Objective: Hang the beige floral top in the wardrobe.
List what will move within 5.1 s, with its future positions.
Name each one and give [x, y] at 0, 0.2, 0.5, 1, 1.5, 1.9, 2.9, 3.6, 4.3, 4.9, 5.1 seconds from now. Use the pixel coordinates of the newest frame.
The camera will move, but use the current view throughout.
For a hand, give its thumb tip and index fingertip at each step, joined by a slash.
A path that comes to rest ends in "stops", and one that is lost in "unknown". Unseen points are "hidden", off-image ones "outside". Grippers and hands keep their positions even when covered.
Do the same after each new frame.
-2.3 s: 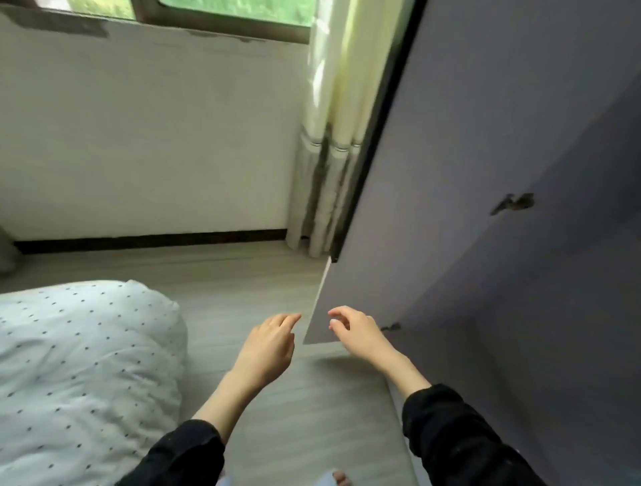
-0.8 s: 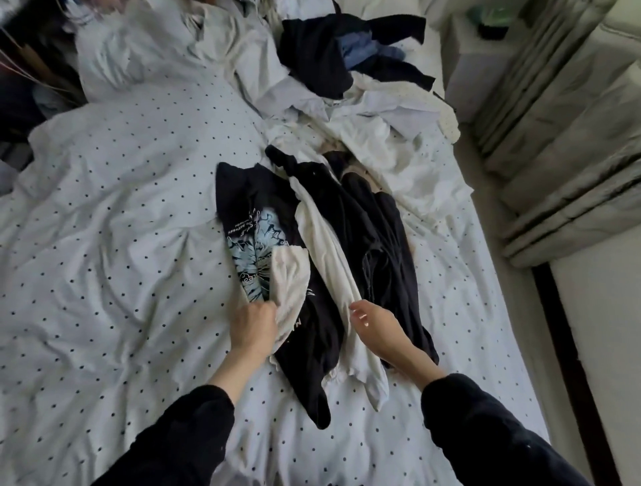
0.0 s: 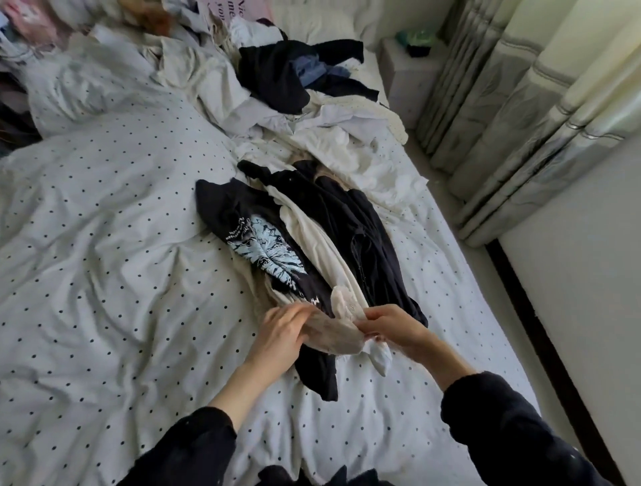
beige floral top: [329, 331] [359, 340] [367, 353] [469, 469] outside outside outside [437, 436] [520, 435] outside outside
black printed T-shirt: [268, 256] [268, 256] [268, 256] [268, 256] [268, 256] [268, 256] [268, 256] [399, 341] [432, 315] [493, 339] [514, 386]
left hand: [299, 339]/[313, 313] [310, 326]/[327, 316] [356, 353]/[378, 359] outside outside outside outside [422, 417]/[433, 389] [465, 303]/[472, 299] [430, 205]/[438, 194] [495, 241]/[499, 216]
right hand: [352, 326]/[356, 335] [406, 336]/[408, 346] [506, 360]/[500, 369] outside outside outside outside [429, 436]/[448, 437] [597, 418]/[602, 425] outside outside

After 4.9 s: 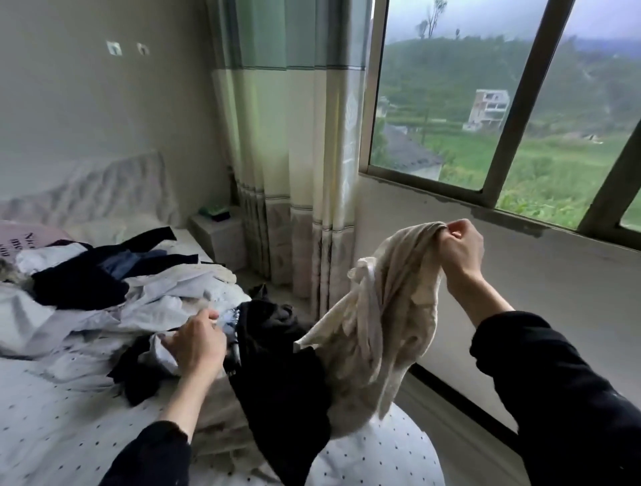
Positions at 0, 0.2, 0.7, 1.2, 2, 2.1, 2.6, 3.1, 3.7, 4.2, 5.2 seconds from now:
beige floral top: [376, 331] [388, 345] [439, 375] outside hidden hidden hidden hidden hidden hidden hidden
black printed T-shirt: [272, 386] [297, 407] [297, 407] [297, 407] hidden hidden hidden hidden hidden hidden hidden
left hand: [210, 326]/[214, 316] [260, 326]/[258, 310] [427, 332]/[427, 314] outside unknown
right hand: [443, 229]/[437, 228] [407, 243]/[404, 241] [536, 285]/[532, 285] outside unknown

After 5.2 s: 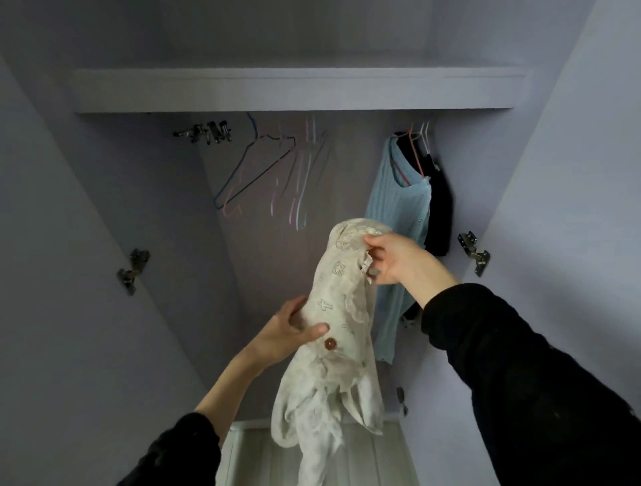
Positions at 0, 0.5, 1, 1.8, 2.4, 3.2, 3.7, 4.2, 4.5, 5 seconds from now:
beige floral top: [333, 341] [322, 355] [334, 350] [318, 348] [348, 337] [375, 326] [372, 329] [315, 348] [300, 338] [320, 343]
left hand: [327, 325]/[314, 303] [325, 266]/[321, 273] [341, 287]/[324, 277] [311, 229]/[311, 238] [293, 293]/[293, 300] [353, 295]/[340, 273] [326, 281]/[328, 285] [335, 229]/[340, 236] [326, 236]/[331, 228] [267, 239]/[289, 232]
right hand: [359, 242]/[354, 245] [328, 291]/[344, 253] [351, 247]/[362, 261] [340, 257]/[345, 272] [361, 215]/[349, 221] [386, 215]/[389, 229] [423, 213]/[415, 221] [351, 285]/[359, 251] [343, 256]/[361, 270] [340, 279]/[360, 280]

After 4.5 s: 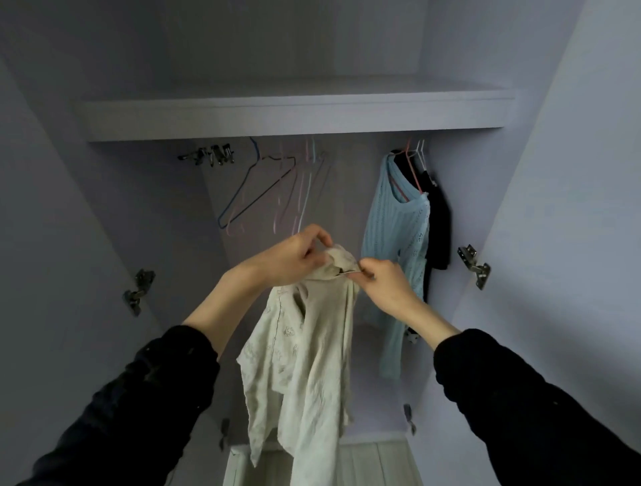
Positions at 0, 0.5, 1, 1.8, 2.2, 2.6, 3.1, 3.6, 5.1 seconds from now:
beige floral top: [306, 356] [326, 360] [316, 361] [282, 316] [254, 296] [245, 297] [276, 302] [288, 302] [287, 309]
light blue hanger: [307, 190] [307, 190] [307, 190] [307, 190] [307, 190] [317, 195] [352, 218] [369, 273] [331, 284]
left hand: [329, 254]/[334, 246] [272, 258]/[293, 250] [286, 259]/[295, 254] [246, 268]/[242, 275] [257, 240]/[256, 245] [249, 242]/[248, 243] [269, 241]/[271, 245] [271, 262]/[274, 261] [293, 254]/[297, 259]
right hand: [346, 272]/[364, 286] [344, 295]/[363, 296] [343, 290]/[347, 293] [321, 256]/[316, 256] [309, 218]/[309, 211] [313, 203]/[311, 198] [349, 212]/[358, 222] [380, 253]/[370, 263] [319, 266]/[323, 286]

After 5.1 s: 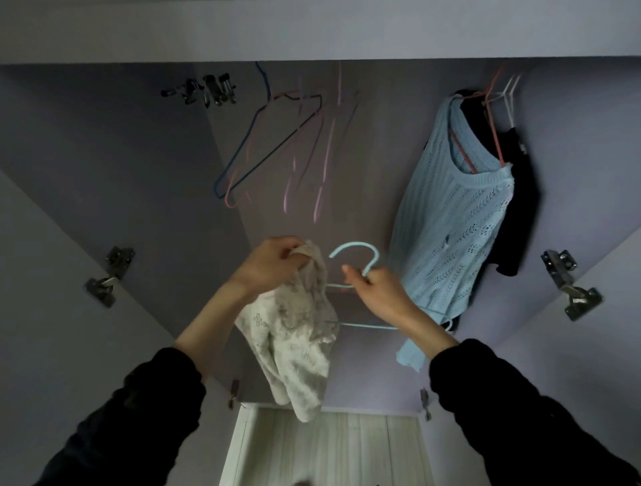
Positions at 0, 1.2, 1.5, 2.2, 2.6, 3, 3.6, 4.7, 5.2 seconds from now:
beige floral top: [292, 329] [273, 330] [268, 315] [283, 330] [285, 326] [298, 320] [351, 292] [363, 312] [359, 301]
light blue hanger: [356, 296] [300, 291] [289, 287] [298, 259] [313, 254] [314, 242] [384, 217] [374, 224] [348, 212]
left hand: [305, 251]/[311, 258] [238, 265]/[266, 268] [223, 273]/[246, 273] [263, 251]/[271, 257] [267, 247]/[284, 242] [280, 243]/[281, 231] [207, 242]/[215, 234] [287, 245]/[297, 239] [269, 237]/[276, 232]
right hand: [341, 266]/[345, 293] [364, 273]/[356, 261] [403, 264]/[397, 249] [347, 280]/[348, 271] [356, 277]/[356, 275] [351, 247]/[367, 260] [419, 222]/[440, 230] [398, 226]/[422, 240] [429, 224]/[436, 219]

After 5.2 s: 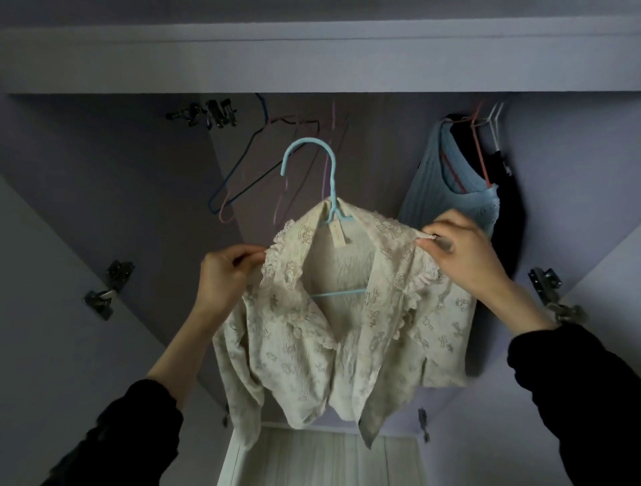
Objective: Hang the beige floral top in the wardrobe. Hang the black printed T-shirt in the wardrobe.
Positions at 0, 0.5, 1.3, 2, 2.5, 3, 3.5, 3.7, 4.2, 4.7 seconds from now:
beige floral top: [346, 316] [369, 335] [472, 352] [412, 246] [426, 231] [441, 241] [439, 252] [439, 252] hidden hidden
light blue hanger: [335, 230] [378, 268] [437, 241] hidden hidden hidden [467, 131] hidden hidden hidden
left hand: [262, 253]/[269, 249] [301, 281]/[309, 279] [344, 211]/[358, 195] [333, 148]/[391, 74] [334, 148]/[391, 73] [333, 157]/[386, 80] [192, 365]/[201, 330] outside unknown
right hand: [415, 242]/[423, 238] [398, 278]/[401, 275] [443, 261]/[432, 269] [443, 142]/[441, 136] [448, 141]/[453, 142] [455, 164]/[471, 152] [262, 332]/[254, 307] [115, 468]/[105, 436] unknown

